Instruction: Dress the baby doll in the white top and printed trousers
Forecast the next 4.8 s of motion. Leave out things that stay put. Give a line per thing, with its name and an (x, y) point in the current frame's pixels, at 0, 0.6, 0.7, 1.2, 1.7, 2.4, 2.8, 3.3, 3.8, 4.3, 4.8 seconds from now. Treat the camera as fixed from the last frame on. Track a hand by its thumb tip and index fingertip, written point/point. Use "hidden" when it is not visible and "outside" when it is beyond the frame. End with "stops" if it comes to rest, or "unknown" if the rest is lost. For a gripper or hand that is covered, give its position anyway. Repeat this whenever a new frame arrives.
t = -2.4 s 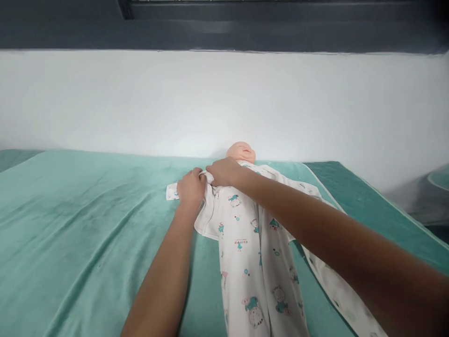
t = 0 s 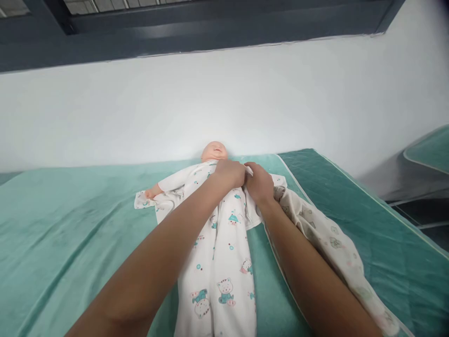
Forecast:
baby doll with white cloth body: (213, 185) (202, 186) (202, 185) (201, 186) (191, 183) (197, 188) (204, 188) stops
white trousers with teal cartoon print: (219, 253) (219, 253) (219, 253) (219, 253) (219, 253) (219, 253) (219, 253) (198, 253) (198, 261) (204, 269) (203, 273)
white top with teal cartoon print: (253, 208) (249, 205) (248, 205) (249, 205) (244, 203) (243, 208) stops
left hand: (240, 180)/(239, 180) (231, 179)/(234, 171) (237, 183)/(239, 180) (238, 184)/(241, 179) (219, 170)/(225, 169) (236, 181)/(238, 175) (189, 174)/(190, 170) (189, 179)/(187, 175) (191, 182)/(190, 186) (174, 191)/(172, 206) (170, 205)/(171, 218)
right hand: (250, 175)/(244, 166) (252, 175)/(249, 169) (251, 175)/(249, 170) (255, 174)/(251, 170) (263, 179)/(260, 169) (269, 167)/(269, 162) (231, 175)/(229, 172) (199, 178)/(200, 170) (194, 176)/(204, 187) (223, 195)/(236, 208) (220, 224)/(234, 221)

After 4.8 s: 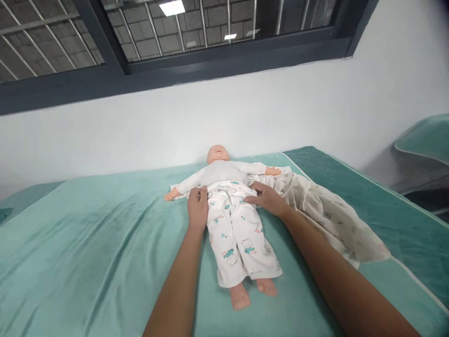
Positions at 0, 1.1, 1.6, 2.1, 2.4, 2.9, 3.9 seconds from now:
white trousers with teal cartoon print: (237, 232) (242, 234) (243, 244) (248, 248) (244, 254) (243, 285) hidden
left hand: (204, 187)/(205, 197) (227, 229)/(214, 221) (221, 234)/(218, 227) (263, 291)/(234, 250) (249, 277)/(228, 244) (222, 313)/(217, 277) unknown
right hand: (245, 198)/(255, 197) (253, 202)/(254, 202) (259, 242)/(262, 238) (256, 238)/(258, 230) (256, 282)/(262, 269) (261, 320)/(272, 295) unknown

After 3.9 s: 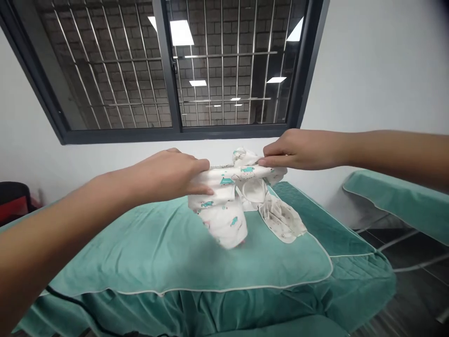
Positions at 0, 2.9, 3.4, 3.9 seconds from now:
baby doll with white cloth body: hidden (216, 189) (178, 200) (175, 202)
white trousers with teal cartoon print: (228, 192) (213, 230) stops
left hand: (212, 197)/(193, 184) (208, 183)/(211, 188) (171, 195)/(174, 203) (169, 198)/(164, 200)
right hand: (260, 169)/(283, 167) (210, 173)/(214, 176) (182, 184)/(189, 182) (203, 183)/(206, 192)

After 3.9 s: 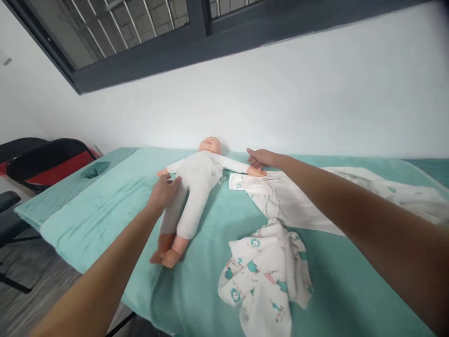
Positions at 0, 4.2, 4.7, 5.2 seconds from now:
white long-sleeved top with faint print: hidden outside (441, 234) outside
cream trousers with grey print: (393, 194) outside outside hidden
left hand: (182, 177)/(178, 178) (430, 217)/(412, 227) (343, 195)/(372, 184) outside

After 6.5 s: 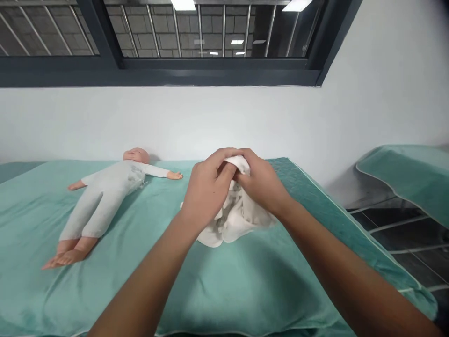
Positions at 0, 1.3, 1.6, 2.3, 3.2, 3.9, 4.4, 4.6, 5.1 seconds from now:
white long-sleeved top with faint print: (228, 213) (253, 231) (251, 234) (220, 235) (216, 216) (218, 213) (214, 205) (213, 202) (214, 201)
cream trousers with grey print: (249, 201) (300, 174) (311, 212) (312, 228) stops
left hand: (231, 167)/(239, 152) (231, 191)/(232, 176) (225, 207)/(231, 199) (219, 170)/(233, 166) (157, 190)/(159, 189) (203, 202)/(203, 197) (195, 188)/(191, 182) (197, 184)/(190, 180) (198, 180)/(191, 181)
right hand: (234, 172)/(229, 161) (296, 164)/(277, 167) (310, 205)/(301, 188) (227, 185)/(219, 172) (289, 185)/(273, 184) (227, 205)/(233, 196) (226, 190)/(235, 177) (223, 184)/(232, 172) (224, 181)/(233, 175)

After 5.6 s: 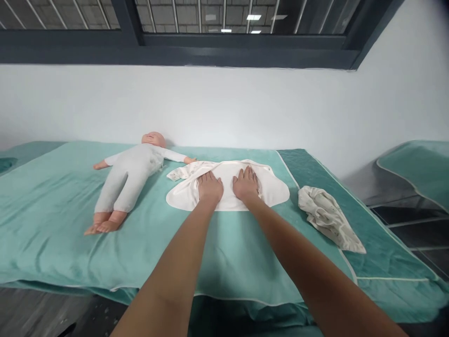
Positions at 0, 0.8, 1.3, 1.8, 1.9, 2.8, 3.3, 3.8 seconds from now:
left hand: (219, 178)/(210, 172) (220, 182)/(214, 174) (224, 173)/(219, 167) (224, 172)/(220, 165) unknown
right hand: (236, 177)/(243, 170) (271, 173)/(263, 168) (277, 177)/(281, 183) (290, 171)/(295, 171) (287, 177)/(294, 178) (224, 183)/(221, 175) (210, 175)/(212, 168) (206, 172)/(206, 166)

